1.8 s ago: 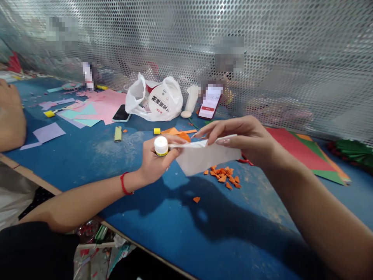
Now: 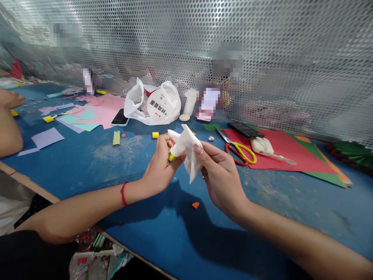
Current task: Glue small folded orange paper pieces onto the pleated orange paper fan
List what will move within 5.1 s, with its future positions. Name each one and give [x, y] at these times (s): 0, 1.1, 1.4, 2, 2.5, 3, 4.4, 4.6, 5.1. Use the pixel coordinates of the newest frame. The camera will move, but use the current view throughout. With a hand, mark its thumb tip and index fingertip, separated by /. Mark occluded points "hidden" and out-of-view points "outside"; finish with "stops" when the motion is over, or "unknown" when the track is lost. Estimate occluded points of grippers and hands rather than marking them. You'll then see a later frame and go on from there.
yellow and white glue stick: [173, 155] [175, 157] [173, 158] [172, 151] [165, 145] [172, 153] [172, 168] [170, 160] [170, 163]
white tissue: [190, 150] [190, 148] [192, 148] [191, 149] [193, 145] [196, 136] [200, 149] [211, 140] [203, 138]
left hand: [185, 156]/[176, 147] [189, 158]/[180, 163] [187, 157]/[178, 162] [183, 151]/[178, 155] [179, 143]/[174, 148] [183, 152]/[179, 158] [173, 150]/[185, 169] [168, 147]/[183, 167] [169, 149]/[183, 165]
right hand: [194, 146]/[184, 143] [195, 144]/[187, 145] [197, 144]/[190, 144] [196, 144]/[188, 142] [200, 135]/[195, 134] [207, 130]/[201, 126] [202, 133]/[196, 138] [208, 127]/[207, 131] [210, 122]/[204, 123]

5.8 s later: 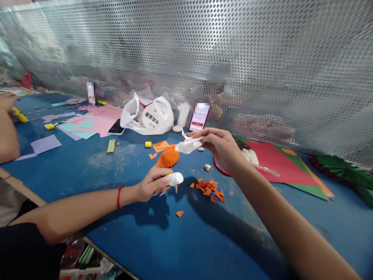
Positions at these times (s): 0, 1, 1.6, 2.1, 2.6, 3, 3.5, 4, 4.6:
yellow and white glue stick: [171, 180] [165, 169] [164, 166] [167, 165] [166, 169] [160, 167] [166, 175] [160, 167] [154, 161]
white tissue: [189, 144] [174, 162] [171, 158] [173, 158] [168, 159] [183, 148] [168, 152] [172, 152] [183, 146]
left hand: [171, 177]/[176, 189] [179, 173]/[174, 175] [176, 165]/[175, 162] [178, 169]/[176, 168] [180, 173]/[174, 167] [174, 164]/[171, 163] [174, 177]/[171, 171] [174, 169]/[164, 162] [167, 158]/[163, 163]
right hand: [200, 138]/[195, 139] [177, 158]/[169, 157] [175, 155]/[173, 149] [175, 155]/[172, 148] [171, 161]/[170, 151] [189, 148]/[191, 139] [176, 149]/[173, 143] [176, 150]/[174, 146] [187, 141]/[187, 142]

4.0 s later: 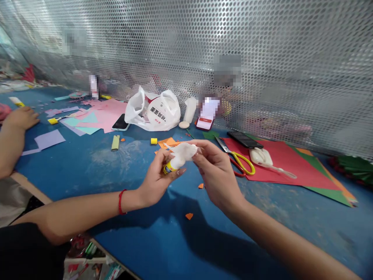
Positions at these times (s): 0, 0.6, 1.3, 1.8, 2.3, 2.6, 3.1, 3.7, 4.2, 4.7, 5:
yellow and white glue stick: [170, 167] [162, 160] [169, 165] [168, 167] [167, 166] [166, 165] [172, 168] [173, 170] [175, 174] [172, 166] [171, 166]
white tissue: [184, 152] [194, 144] [192, 146] [181, 144] [183, 154] [181, 155] [184, 152] [183, 153] [187, 156] [191, 150] [193, 145]
left hand: [185, 169]/[173, 162] [177, 157]/[172, 162] [177, 167]/[177, 167] [179, 168]/[176, 170] [178, 167]/[174, 168] [177, 167]/[176, 165] [179, 171]/[181, 166] [180, 173]/[182, 168] [184, 177]/[185, 171] [179, 167]/[183, 168] [179, 167]/[182, 167]
right hand: [189, 150]/[186, 144] [199, 139]/[197, 140] [195, 141]/[197, 140] [189, 151]/[184, 144] [185, 162]/[187, 152] [186, 165]/[183, 158] [185, 160]/[182, 152] [184, 158]/[182, 155] [187, 157]/[186, 158] [192, 148]/[192, 154] [198, 145]/[197, 148]

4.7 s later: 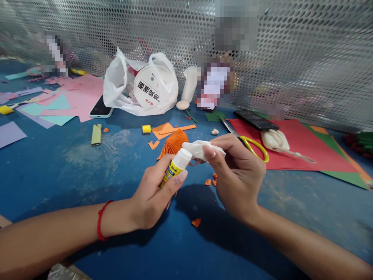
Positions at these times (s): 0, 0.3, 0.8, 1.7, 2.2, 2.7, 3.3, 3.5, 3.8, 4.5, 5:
yellow and white glue stick: [173, 171] [171, 173] [172, 174] [175, 167] [175, 168] [157, 151] [172, 174] [173, 177] [176, 173] [173, 164] [171, 157]
white tissue: [200, 149] [204, 142] [197, 154] [189, 145] [185, 145] [193, 119] stops
left hand: [183, 174]/[187, 172] [183, 175]/[187, 172] [186, 181]/[185, 179] [184, 172]/[186, 168] [189, 169]/[185, 169] [171, 156]/[168, 144] [179, 182]/[186, 162] [179, 183]/[190, 167] [177, 174]/[191, 163] [178, 167]/[187, 159] [177, 155]/[183, 151]
right hand: [203, 146]/[203, 155] [212, 142]/[211, 147] [200, 165]/[202, 156] [206, 139]/[205, 146] [197, 150]/[201, 126] [190, 161]/[184, 143] [178, 199]/[175, 184] [182, 211]/[173, 195] [199, 192]/[174, 219] [193, 167]/[176, 188] [189, 163]/[177, 184]

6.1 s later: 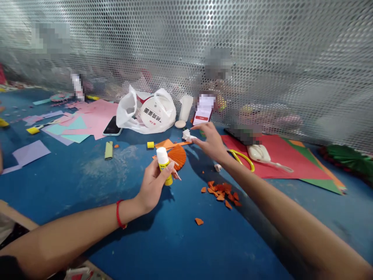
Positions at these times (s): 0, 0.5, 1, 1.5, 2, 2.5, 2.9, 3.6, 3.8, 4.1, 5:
yellow and white glue stick: [165, 167] [171, 171] [169, 171] [173, 174] [171, 172] [170, 173] [167, 179] [167, 180] [168, 178] [170, 172] [166, 164]
white tissue: [188, 136] [190, 131] [180, 161] [181, 161] [182, 166] [184, 160] [182, 165] [179, 172] [178, 171] [181, 173] [200, 167]
left hand: [175, 163]/[174, 166] [182, 167]/[179, 171] [185, 172]/[179, 171] [187, 176]/[184, 169] [188, 175]/[184, 167] [182, 173]/[178, 172] [175, 182]/[173, 183] [174, 186]/[172, 190] [178, 183]/[176, 184] [182, 177]/[177, 170] [176, 165]/[173, 159]
right hand: [193, 138]/[191, 130] [190, 136]/[188, 128] [180, 161]/[179, 152] [182, 163]/[182, 157] [182, 166]/[182, 162] [187, 158]/[188, 152] [184, 161]/[186, 153] [180, 171]/[181, 170] [180, 169]/[181, 168] [182, 170]/[183, 169] [200, 164]/[198, 165]

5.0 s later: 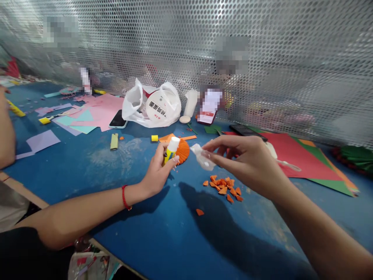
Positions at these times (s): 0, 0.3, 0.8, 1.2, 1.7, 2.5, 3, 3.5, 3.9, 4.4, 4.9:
yellow and white glue stick: [170, 154] [175, 159] [180, 162] [183, 166] [184, 168] [183, 169] [185, 170] [180, 167] [179, 166] [175, 183] [178, 177]
white tissue: [203, 156] [199, 144] [194, 153] [200, 158] [202, 159] [203, 155] [204, 152] [192, 160] [190, 161] [190, 168] [189, 162]
left hand: [179, 156]/[176, 151] [184, 163]/[184, 159] [188, 165]/[187, 171] [191, 169]/[185, 176] [192, 172]/[186, 178] [191, 172]/[184, 179] [195, 175]/[185, 182] [189, 168]/[187, 179] [187, 163]/[187, 178] [185, 168]/[192, 185] [186, 163]/[191, 179]
right hand: [203, 153]/[201, 155] [210, 145]/[204, 147] [198, 151]/[199, 151] [199, 150]/[201, 148] [199, 150]/[202, 149] [201, 147]/[204, 145] [204, 143]/[207, 142] [197, 155]/[189, 154] [197, 164]/[185, 158] [196, 168]/[183, 164] [194, 159]/[185, 161]

